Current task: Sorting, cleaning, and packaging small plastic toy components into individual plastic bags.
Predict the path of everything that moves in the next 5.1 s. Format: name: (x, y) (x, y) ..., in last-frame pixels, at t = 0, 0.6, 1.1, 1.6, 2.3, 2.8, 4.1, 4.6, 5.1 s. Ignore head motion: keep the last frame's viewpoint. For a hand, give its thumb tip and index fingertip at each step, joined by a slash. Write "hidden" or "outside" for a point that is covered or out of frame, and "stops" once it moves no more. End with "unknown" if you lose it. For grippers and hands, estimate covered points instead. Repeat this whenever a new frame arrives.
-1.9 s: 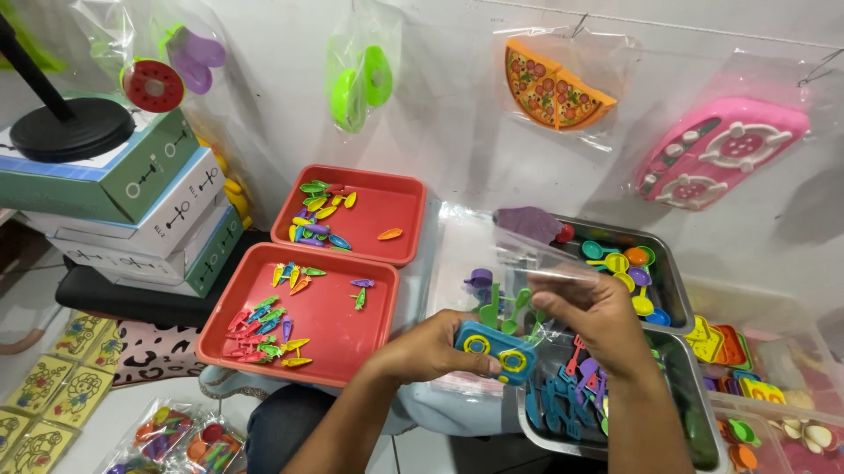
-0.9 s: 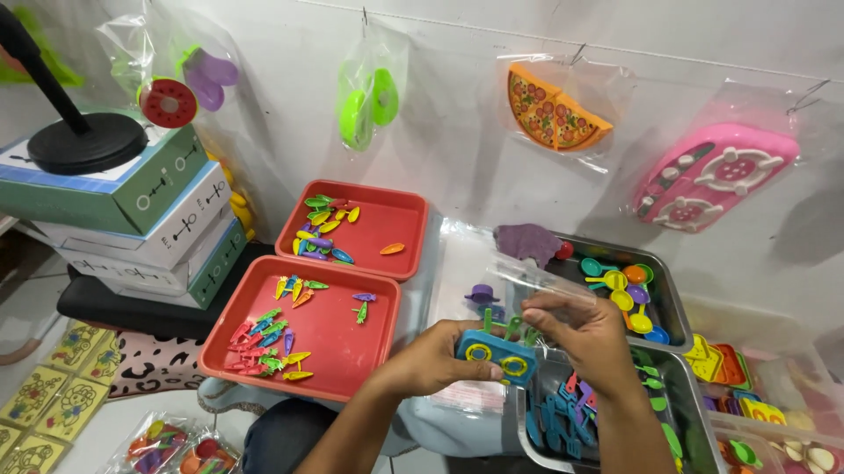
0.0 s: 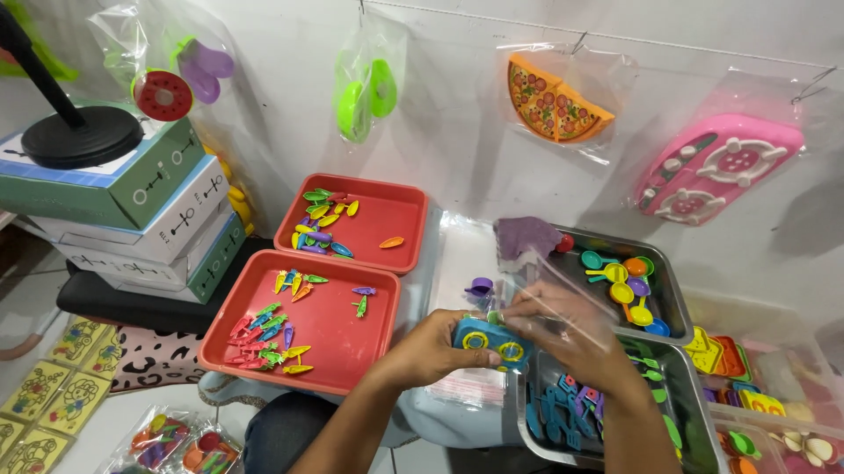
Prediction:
clear plastic bag with blue toy stove and green utensils: (508, 320) (510, 316) (506, 320) (504, 319) (501, 308) (470, 324) (430, 304) stops
left hand: (492, 364)/(494, 349) (492, 362)/(493, 342) (492, 355)/(495, 330) (495, 360)/(496, 339) (491, 366)/(490, 343) (470, 302)/(482, 287) (438, 273)/(450, 261) (443, 275)/(454, 264) (449, 279)/(462, 268)
right hand: (512, 331)/(505, 319) (526, 330)/(521, 322) (532, 327)/(531, 320) (513, 339)/(503, 308) (520, 325)/(510, 316) (497, 360)/(481, 347) (507, 327)/(505, 316) (501, 331)/(498, 318) (496, 326)/(491, 308)

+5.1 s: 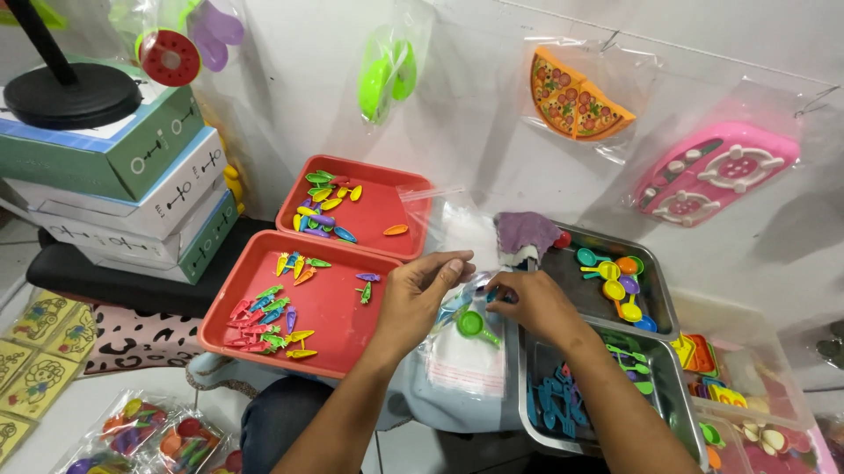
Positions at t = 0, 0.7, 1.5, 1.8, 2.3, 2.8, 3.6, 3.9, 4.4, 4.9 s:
clear plastic bag with blue toy stove and green utensils: (446, 287) (454, 279) (480, 342) (486, 343) (496, 351) (496, 352) (500, 362) (497, 365) (494, 356) (490, 352)
blue toy fish pair: (493, 295) (517, 284) (552, 328) (532, 315) (597, 284) (585, 298) (558, 316) (546, 320) (509, 290) (508, 291)
left hand: (461, 262)/(473, 253) (468, 266)/(479, 257) (500, 308)/(508, 301) (500, 299)/(506, 284) (512, 308)/(519, 290) (519, 310)/(521, 300) (534, 333)/(537, 318) (536, 342)/(540, 326) (507, 302)/(515, 291) (492, 291)/(502, 282)
right hand: (494, 312)/(490, 295) (530, 289)/(520, 259) (560, 332)/(554, 316) (543, 322)/(535, 303) (606, 299)/(619, 272) (594, 316)/(612, 280) (565, 332)/(565, 306) (556, 327)/(547, 305) (517, 332)/(511, 295) (512, 320)/(507, 315)

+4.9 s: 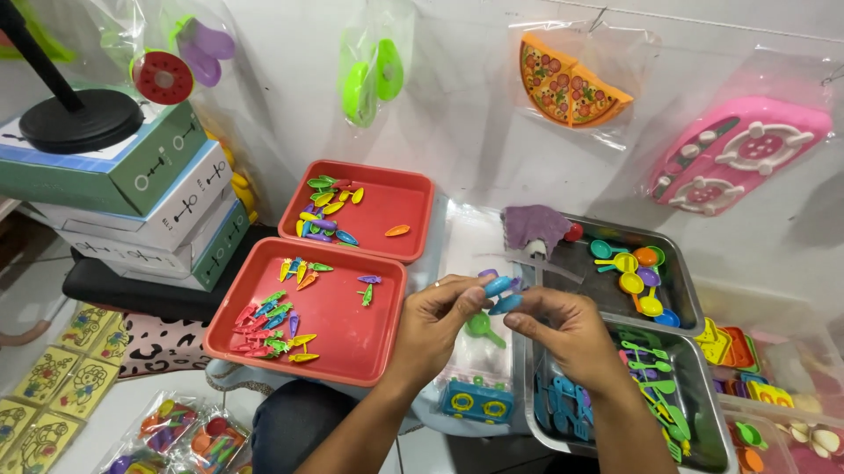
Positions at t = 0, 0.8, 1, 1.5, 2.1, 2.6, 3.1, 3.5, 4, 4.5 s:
clear plastic bag with blue toy stove and green utensils: (485, 358) (485, 362) (487, 362) (504, 351) (508, 346) (508, 342) (510, 331) (511, 331) (513, 331) (523, 321)
blue toy fish pair: (502, 294) (501, 305) (499, 305) (524, 293) (522, 305) (511, 321) (515, 303) (514, 304) (507, 316) (509, 321)
left hand: (481, 296)/(494, 285) (481, 299)/(488, 298) (479, 303)/(487, 294) (510, 342)/(520, 336) (513, 364)/(522, 330) (511, 358)/(515, 345) (509, 352)/(520, 341) (509, 351)/(520, 341) (509, 361)/(513, 337) (499, 367)/(510, 345)
right hand: (510, 324)/(505, 318) (510, 329)/(502, 311) (511, 326)/(503, 310) (539, 315)/(529, 294) (538, 302)/(534, 291) (523, 314)/(520, 294) (528, 302)/(526, 278) (541, 286)/(529, 282) (516, 308)/(513, 300) (520, 308)/(521, 299)

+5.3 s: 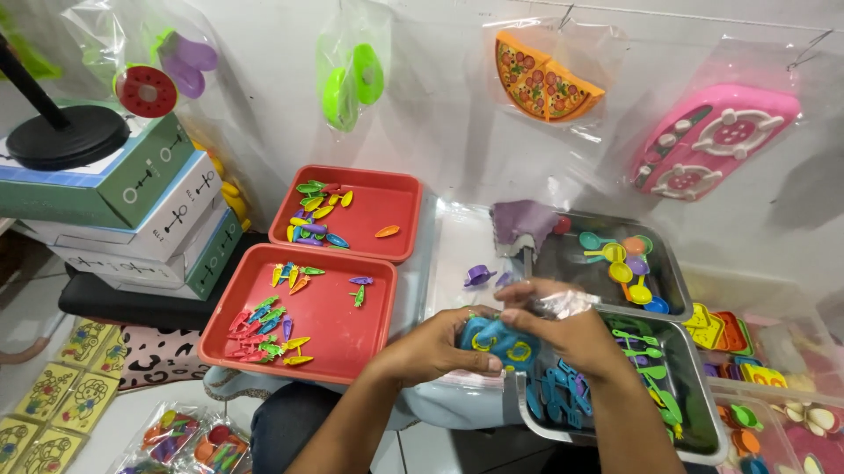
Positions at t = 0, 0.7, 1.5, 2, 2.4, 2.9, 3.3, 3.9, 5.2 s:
clear plastic bag with blue toy stove and green utensils: (508, 323) (504, 308) (460, 312) (462, 277) (444, 290) (449, 301) (460, 312) (476, 305) (483, 315)
blue toy fish pair: (493, 337) (479, 319) (454, 345) hidden hidden hidden hidden hidden hidden
small purple toy fish pair: (506, 279) (506, 279) (506, 279) (511, 276) (504, 277) (504, 298) (466, 304) (579, 286) (521, 295)
left hand: (497, 366)/(506, 326) (497, 354)/(496, 324) (466, 277)/(475, 265) (464, 283)/(467, 274) (450, 275)/(464, 272) (448, 277)/(469, 280) (473, 300)/(479, 294) (485, 303)/(490, 288) (497, 318)/(502, 313)
right hand: (504, 319)/(502, 297) (496, 317)/(497, 276) (482, 327)/(472, 314) (523, 286)/(518, 272) (511, 284)/(512, 274) (525, 304)/(534, 287) (495, 317)/(488, 299) (600, 296)/(606, 281) (565, 341)/(585, 209)

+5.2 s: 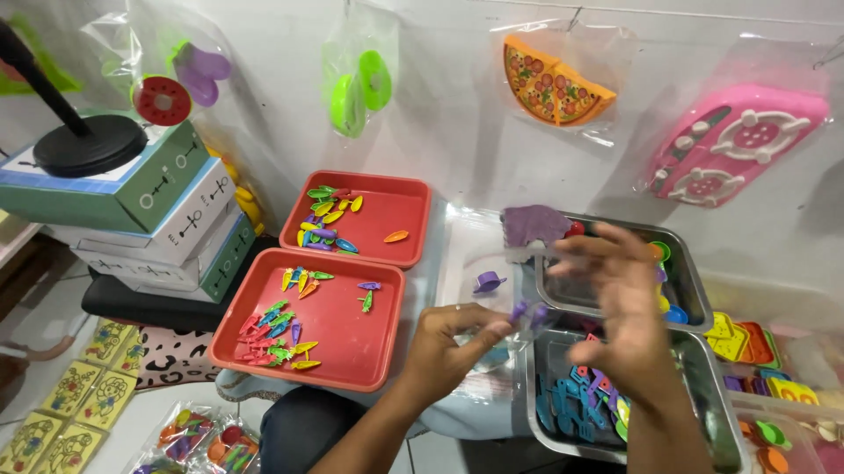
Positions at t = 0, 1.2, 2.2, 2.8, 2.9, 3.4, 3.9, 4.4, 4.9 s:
clear plastic bag with blue toy stove and green utensils: (491, 329) (498, 325) (503, 320) (496, 332) (495, 333) (498, 331) (501, 321) (497, 318) (492, 305)
small purple toy fish pair: (529, 312) (501, 319) (506, 329) (496, 341) (497, 339) (501, 347) (496, 348) (494, 346) (496, 339)
left hand: (505, 332)/(511, 328) (498, 344)/(496, 332) (485, 359)/(497, 312) (494, 370)/(504, 319) (491, 371)/(503, 313) (494, 354)/(503, 310) (489, 355)/(494, 311) (494, 349)/(494, 294) (491, 340)/(492, 285)
right hand: (574, 363)/(596, 224) (539, 293)/(531, 272) (527, 312)/(520, 301) (517, 336)/(510, 326) (519, 330)/(515, 324) (516, 339)/(512, 329) (512, 342)/(512, 315) (505, 344)/(505, 296) (517, 314)/(516, 295)

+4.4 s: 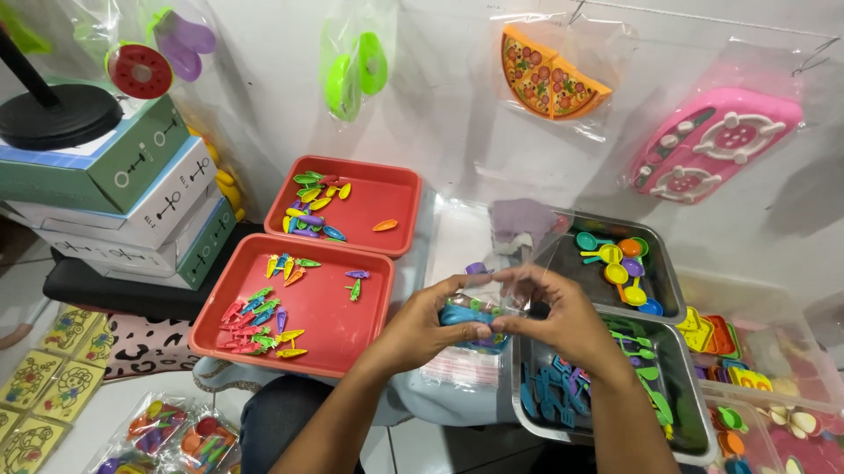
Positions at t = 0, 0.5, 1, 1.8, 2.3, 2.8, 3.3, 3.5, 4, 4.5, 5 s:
clear plastic bag with blue toy stove and green utensils: (488, 305) (483, 293) (484, 303) (448, 319) (435, 321) (434, 314) (467, 307) (477, 302) (466, 298) (453, 303) (489, 305)
blue toy fish pair: (459, 313) (458, 309) (460, 311) (435, 352) (424, 357) (421, 355) (451, 345) (464, 345) (451, 337) hidden hidden
small purple toy fish pair: (488, 332) (491, 324) (492, 327) (463, 352) (452, 350) (449, 348) (481, 340) (495, 343) (483, 337) hidden hidden
green toy frying pan: hidden hidden hidden (470, 320) (474, 312) (503, 256) (532, 268) (499, 304) (496, 305) (496, 305) hidden
purple toy pot: (476, 271) (476, 271) (476, 271) (476, 271) (476, 271) (476, 271) (476, 271) (476, 271) (490, 274) (602, 258) (561, 272)
left hand: (485, 335)/(485, 282) (483, 327)/(483, 272) (488, 323)/(484, 271) (451, 271)/(463, 261) (447, 269)/(457, 258) (452, 272)/(464, 260) (471, 274)/(478, 263) (475, 251)/(488, 242) (470, 255)/(476, 242) (480, 283)/(487, 267) (511, 301)/(513, 284)
right hand: (495, 331)/(496, 284) (507, 302)/(507, 283) (506, 296)/(498, 290) (494, 335)/(498, 324) (494, 326)/(497, 317) (527, 272)/(523, 259) (561, 273)/(550, 266) (523, 298)/(512, 294) (506, 275)/(497, 261) (619, 266)/(631, 242) (574, 295)/(594, 277)

